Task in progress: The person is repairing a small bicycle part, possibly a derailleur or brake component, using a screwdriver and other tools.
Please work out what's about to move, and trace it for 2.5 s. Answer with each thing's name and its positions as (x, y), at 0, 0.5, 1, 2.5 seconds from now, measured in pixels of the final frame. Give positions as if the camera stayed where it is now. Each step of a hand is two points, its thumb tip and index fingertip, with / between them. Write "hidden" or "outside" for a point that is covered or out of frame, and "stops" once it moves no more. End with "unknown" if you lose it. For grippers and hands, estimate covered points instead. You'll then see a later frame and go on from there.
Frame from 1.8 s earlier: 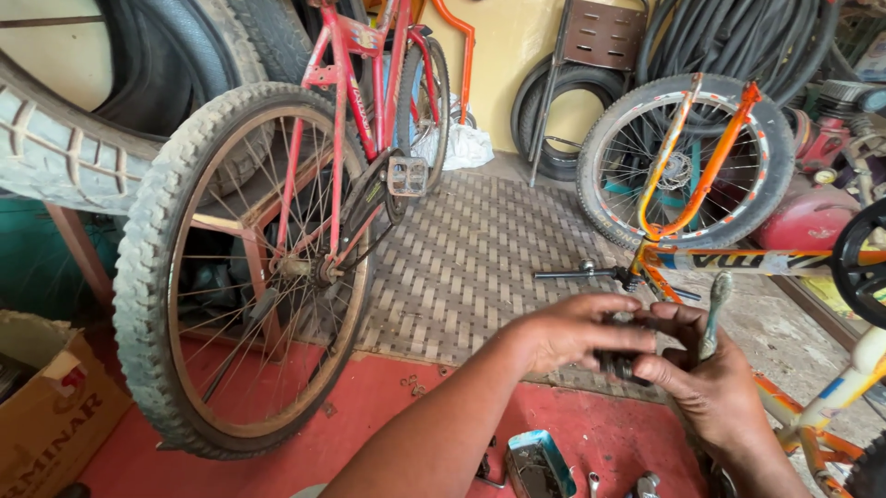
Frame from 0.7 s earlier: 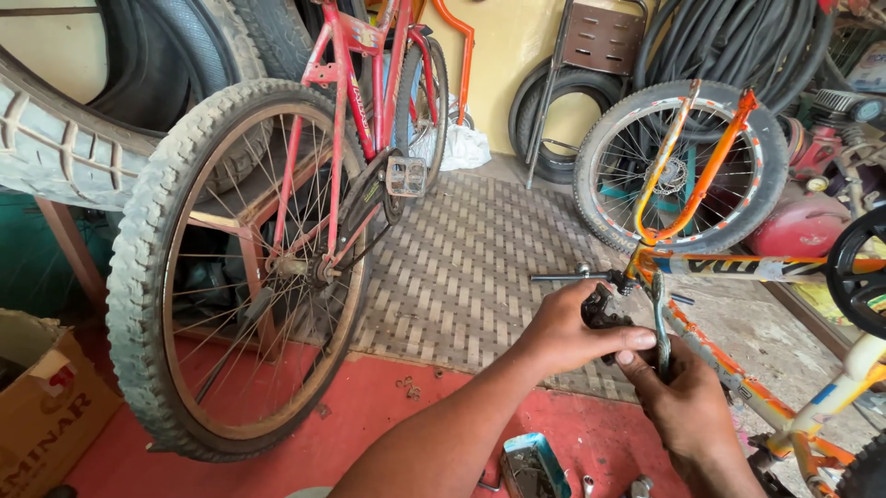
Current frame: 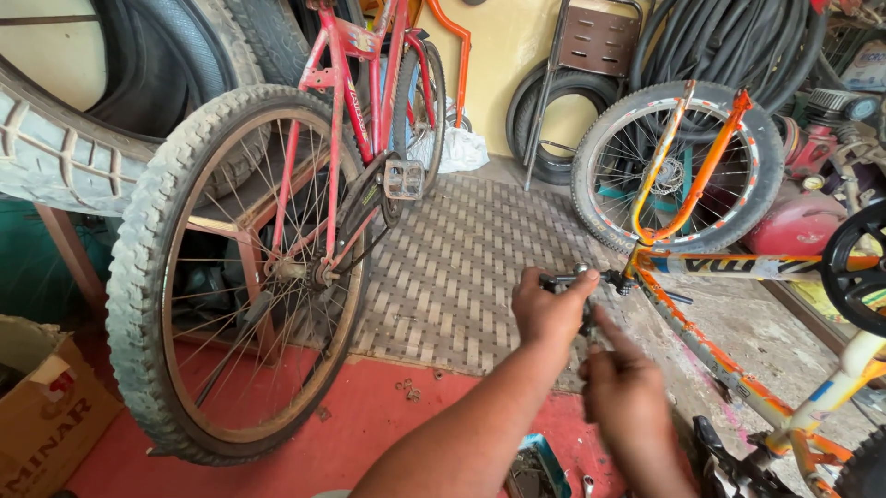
black brake caliper: (570, 297) (546, 283) (546, 289) (551, 315)
long metal spanner: (590, 326) (565, 334) (568, 336) (612, 422)
left hand: (592, 273)/(562, 281) (571, 259)/(536, 267) (571, 269)/(535, 274) (582, 308)/(556, 298)
right hand: (592, 355)/(595, 317) (575, 365)/(573, 326) (565, 350)/(565, 313) (620, 436)/(615, 423)

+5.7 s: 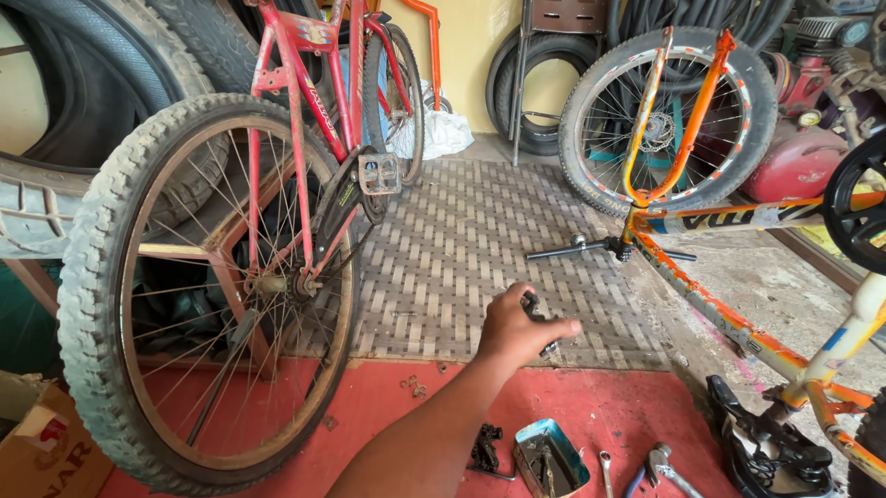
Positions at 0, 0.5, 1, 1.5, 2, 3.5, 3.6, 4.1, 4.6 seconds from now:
black brake caliper: (537, 318) (563, 324) (587, 352) (590, 351) (591, 351) (608, 353) (614, 341) (580, 293) (600, 265)
left hand: (574, 328)/(530, 296) (594, 311)/(566, 304) (624, 332)/(598, 345) (619, 332)/(596, 348) (621, 333)/(595, 341) (597, 305)/(604, 308) (597, 296)/(607, 312) (560, 256)/(588, 276) (586, 256)/(596, 244)
right hand: (683, 495)/(660, 461) (604, 362)/(608, 336) (609, 361)/(607, 355) (606, 368)/(605, 353) (608, 362)/(603, 357) (651, 356)/(625, 345) (659, 353)/(628, 340) (578, 346)/(599, 267) (602, 300)/(620, 277)

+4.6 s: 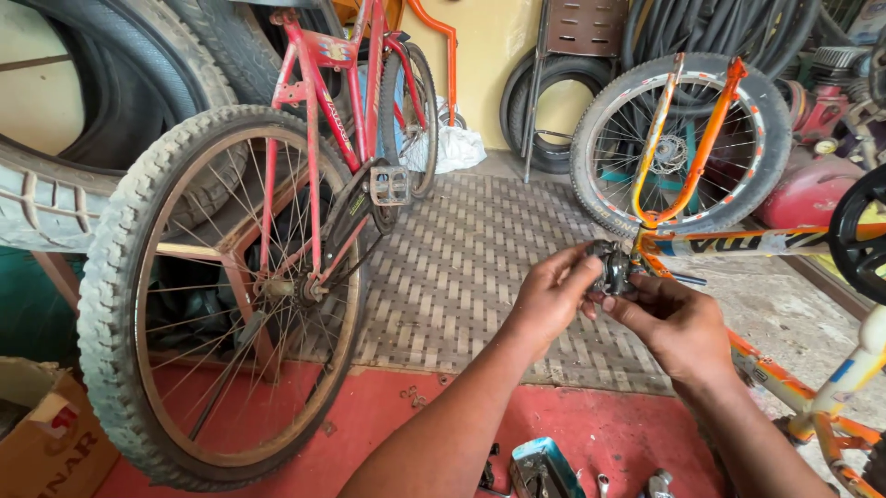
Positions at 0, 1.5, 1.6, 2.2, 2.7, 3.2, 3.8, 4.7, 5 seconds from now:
black brake caliper: (611, 271) (619, 266) (628, 260) (642, 218) (602, 236) (630, 193) (640, 179) (637, 186) (647, 179)
left hand: (598, 262)/(608, 251) (588, 242)/(602, 254) (601, 240)/(615, 250) (609, 175)/(607, 192) (605, 198)/(589, 207) (606, 187)/(611, 177) (622, 173)/(621, 164) (603, 151)/(596, 177) (622, 162)/(605, 163)
right hand: (612, 305)/(630, 284) (605, 293)/(655, 272) (605, 292)/(665, 257) (621, 255)/(674, 178) (597, 278)/(625, 175) (622, 227)/(656, 174) (630, 208)/(665, 172) (613, 221)/(675, 162) (618, 216)/(683, 150)

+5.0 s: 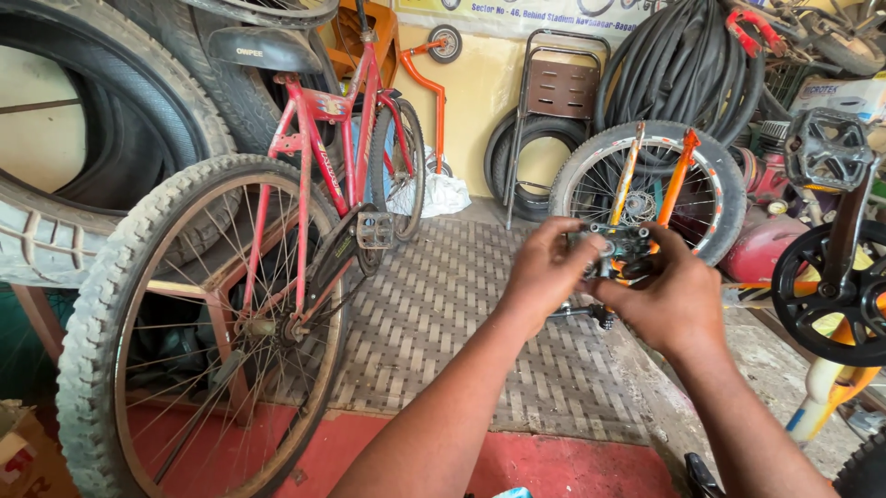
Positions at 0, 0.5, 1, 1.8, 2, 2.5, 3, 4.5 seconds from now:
black brake caliper: (617, 253) (603, 255) (626, 256) (630, 257) (629, 259) (618, 258) (613, 276) (587, 287)
left hand: (594, 237)/(580, 235) (599, 238)/(592, 245) (609, 241)/(615, 239) (617, 248)/(612, 237) (608, 246)/(615, 242) (605, 241)/(590, 264) (598, 239)/(609, 247) (567, 221)/(582, 239)
right hand: (591, 286)/(649, 228) (585, 296)/(627, 208) (626, 248)/(650, 248) (617, 283)/(652, 226) (622, 281)/(650, 225) (638, 258)/(639, 253) (641, 258)/(639, 248) (600, 292)/(598, 311)

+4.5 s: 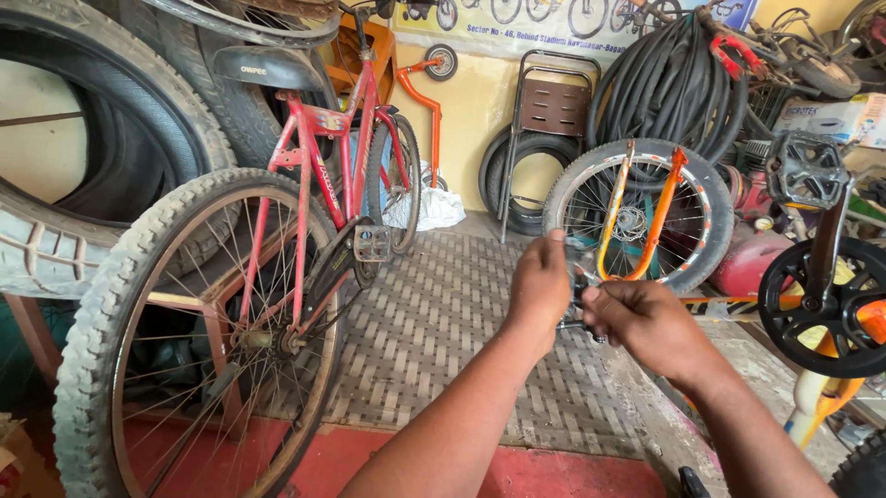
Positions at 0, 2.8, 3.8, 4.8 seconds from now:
black brake caliper: (576, 296) (528, 286) (529, 272) (557, 295)
left hand: (556, 232)/(571, 250) (536, 253)/(538, 273) (558, 262)/(539, 265) (554, 261)/(568, 292)

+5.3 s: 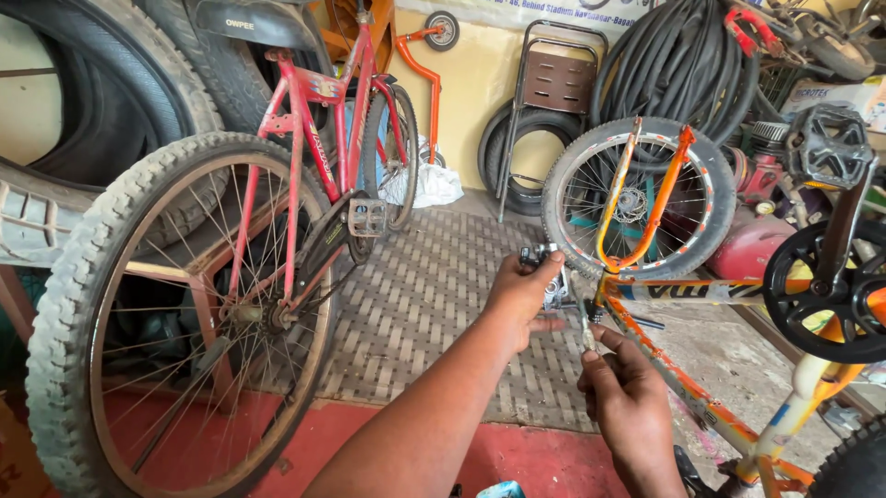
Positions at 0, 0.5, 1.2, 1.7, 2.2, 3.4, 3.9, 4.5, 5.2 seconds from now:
black brake caliper: (548, 277) (557, 286) (569, 306) (565, 305) (550, 296) (566, 297) (566, 283) (561, 286) (570, 273)
long metal spanner: (583, 318) (595, 321) (579, 334) (593, 321) (580, 302) (589, 297) (601, 291) (590, 293) (614, 283)
left hand: (558, 252)/(543, 267) (558, 279)/(562, 282) (571, 265)/(568, 306) (563, 268)/(558, 304) (527, 241)/(557, 277) (542, 233)/(570, 282) (554, 225)/(574, 257) (544, 219)/(568, 256) (546, 225)/(569, 254)
right hand: (590, 355)/(593, 333) (593, 357)/(602, 321) (582, 362)/(587, 324) (590, 343)/(598, 306) (579, 326)/(571, 280) (599, 325)/(588, 281) (602, 316)/(592, 281) (595, 322)/(588, 279) (622, 324)/(626, 276)

